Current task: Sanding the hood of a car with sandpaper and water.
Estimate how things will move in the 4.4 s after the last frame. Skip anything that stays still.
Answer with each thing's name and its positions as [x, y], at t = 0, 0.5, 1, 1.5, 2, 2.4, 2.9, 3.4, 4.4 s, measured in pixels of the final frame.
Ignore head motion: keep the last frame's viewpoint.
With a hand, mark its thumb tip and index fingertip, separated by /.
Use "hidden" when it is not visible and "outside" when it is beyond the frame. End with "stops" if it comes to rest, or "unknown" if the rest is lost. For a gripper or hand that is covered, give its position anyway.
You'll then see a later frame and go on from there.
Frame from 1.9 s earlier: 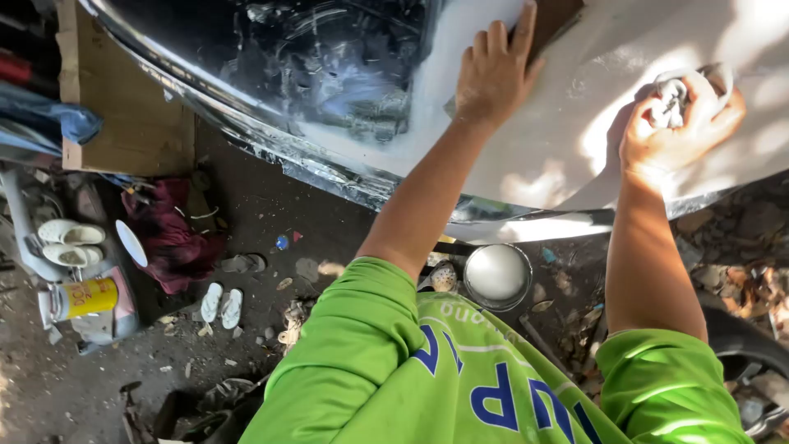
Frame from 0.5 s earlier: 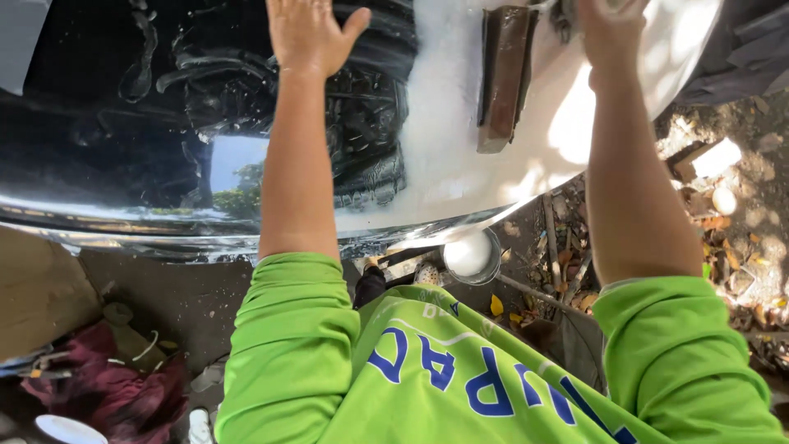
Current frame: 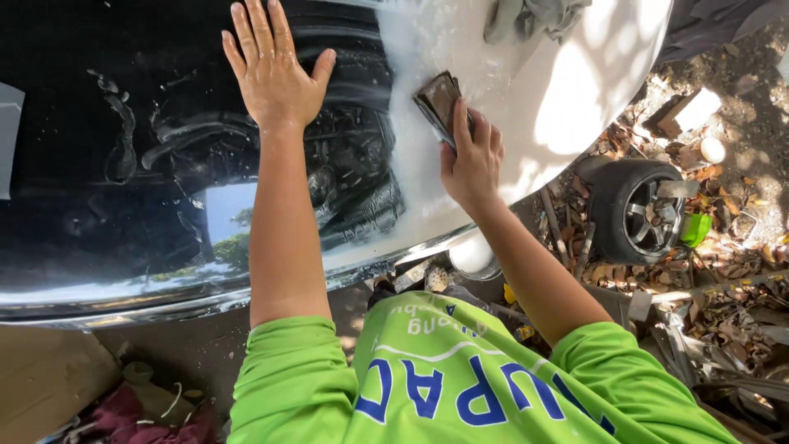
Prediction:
sandpaper-wrapped sanding block: [448, 111] [434, 68] [432, 61] [443, 37] [453, 12] [451, 25] [452, 15] [449, 11] [445, 15]
left hand: [329, 47]/outside [328, 41]/outside [333, 29]/outside [323, 32]/outside [282, 60]/[224, 19] [167, 113]/[121, 99] [211, 110]/[161, 90] [290, 53]/[233, 11] [330, 56]/[285, 17]
right hand: [446, 140]/[463, 92] [438, 90]/[454, 40] [441, 81]/[450, 25] unknown

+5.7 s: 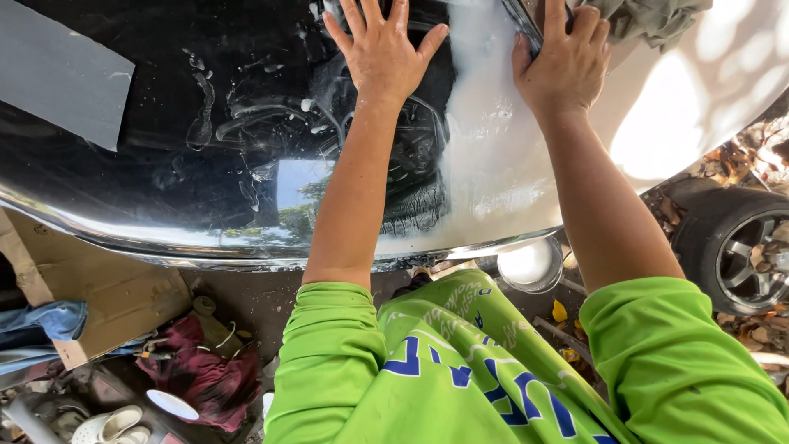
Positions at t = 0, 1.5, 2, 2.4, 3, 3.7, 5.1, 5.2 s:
sandpaper-wrapped sanding block: [533, 20] [535, 20] [535, 23] [532, 19] [531, 22] [531, 16] [507, 73] [522, 40]
left hand: [438, 28]/outside [402, 80]/[365, 41] [412, 100]/[374, 66] [439, 76]/[396, 39] [440, 74]/[402, 39] [365, 112]/[330, 84] [331, 103]/[300, 78] [333, 102]/[303, 77]
right hand: [531, 48]/outside [534, 48]/outside [533, 46]/outside [530, 45]/outside [530, 45]/outside [530, 42]/outside [503, 105]/[520, 57] [523, 73]/[538, 31]

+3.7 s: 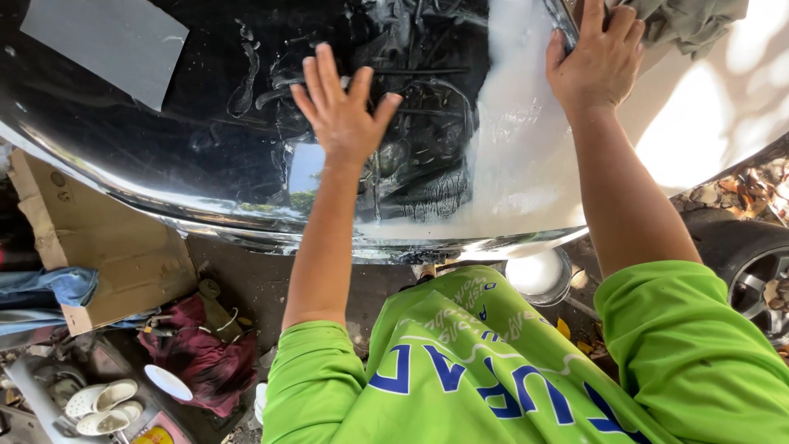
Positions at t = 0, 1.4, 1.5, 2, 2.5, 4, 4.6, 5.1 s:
sandpaper-wrapped sanding block: [570, 20] [540, 74] [558, 43] [554, 43] [537, 71] [563, 18] [543, 28] [574, 35]
left hand: [403, 98]/[371, 71] [372, 88]/[345, 62] [373, 87]/[347, 61] [370, 88]/[342, 65] stops
right hand: [565, 45]/outside [534, 105]/[555, 58] [556, 75]/[574, 35] [553, 74]/[577, 27] [538, 89]/[564, 41] [564, 49]/[588, 5] [540, 56]/[561, 7] [583, 3]/outside

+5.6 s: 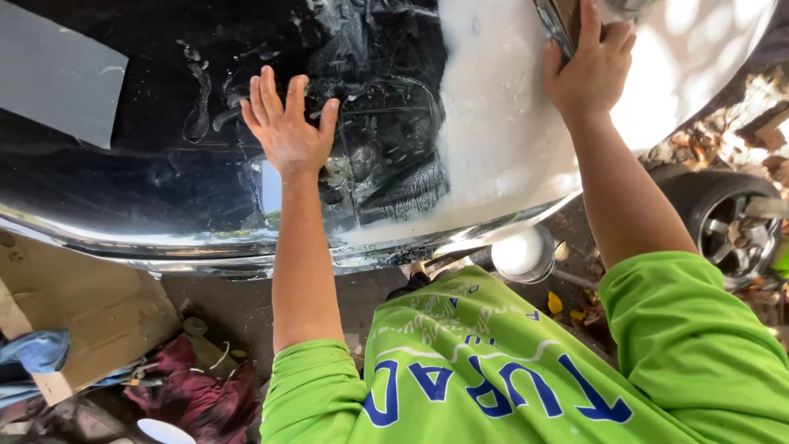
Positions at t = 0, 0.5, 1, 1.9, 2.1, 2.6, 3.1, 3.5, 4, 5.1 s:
sandpaper-wrapped sanding block: [565, 22] [554, 25] [556, 21] [562, 24] [564, 20] [563, 23] [560, 23] [558, 25] [557, 30] [562, 38]
left hand: [335, 100]/[303, 79] [333, 96]/[302, 75] [332, 98]/[296, 75] [373, 112]/[336, 74] [419, 119]/[390, 81] [418, 114]/[387, 82] [424, 122]/[395, 88] [426, 129]/[404, 91] [428, 137]/[407, 111] [424, 120]/[390, 83]

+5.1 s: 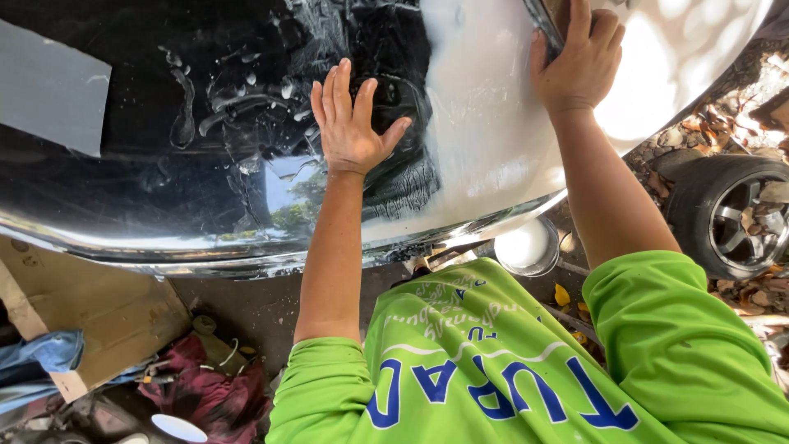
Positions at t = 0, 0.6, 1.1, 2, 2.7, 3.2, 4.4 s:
sandpaper-wrapped sanding block: [555, 20] [557, 10] [557, 9] [540, 13] hidden hidden [519, 44]
left hand: [409, 117]/[372, 80] [405, 114]/[367, 85] [403, 115]/[366, 86] [404, 114]/[369, 86] [398, 112]/[360, 82] [395, 109]/[357, 79] [391, 106]/[353, 77]
right hand: [547, 44]/outside [547, 43]/outside [548, 45]/outside [533, 45]/outside outside outside [509, 78]/[536, 26]

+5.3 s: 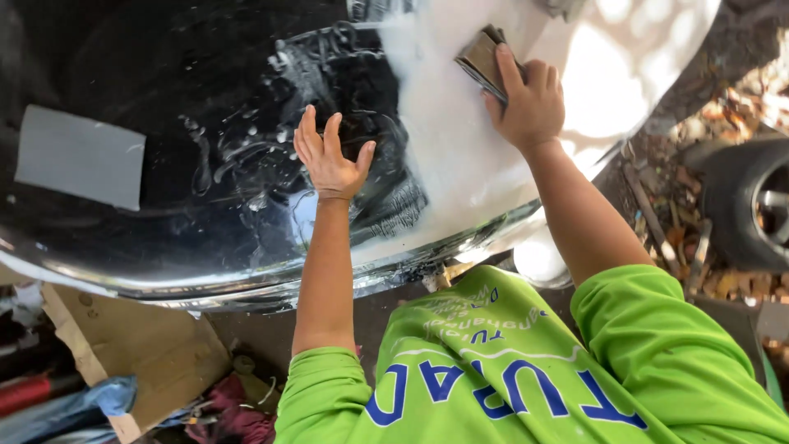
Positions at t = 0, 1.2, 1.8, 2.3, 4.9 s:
left hand: [368, 138]/[332, 115] [260, 186]/[226, 182] [264, 180]/[221, 177] [261, 181]/[220, 178] [254, 182]/[209, 185]
right hand: [485, 95]/[499, 49] [492, 102]/[510, 58] [489, 97]/[509, 55] [491, 98]/[509, 57] [471, 20]/outside

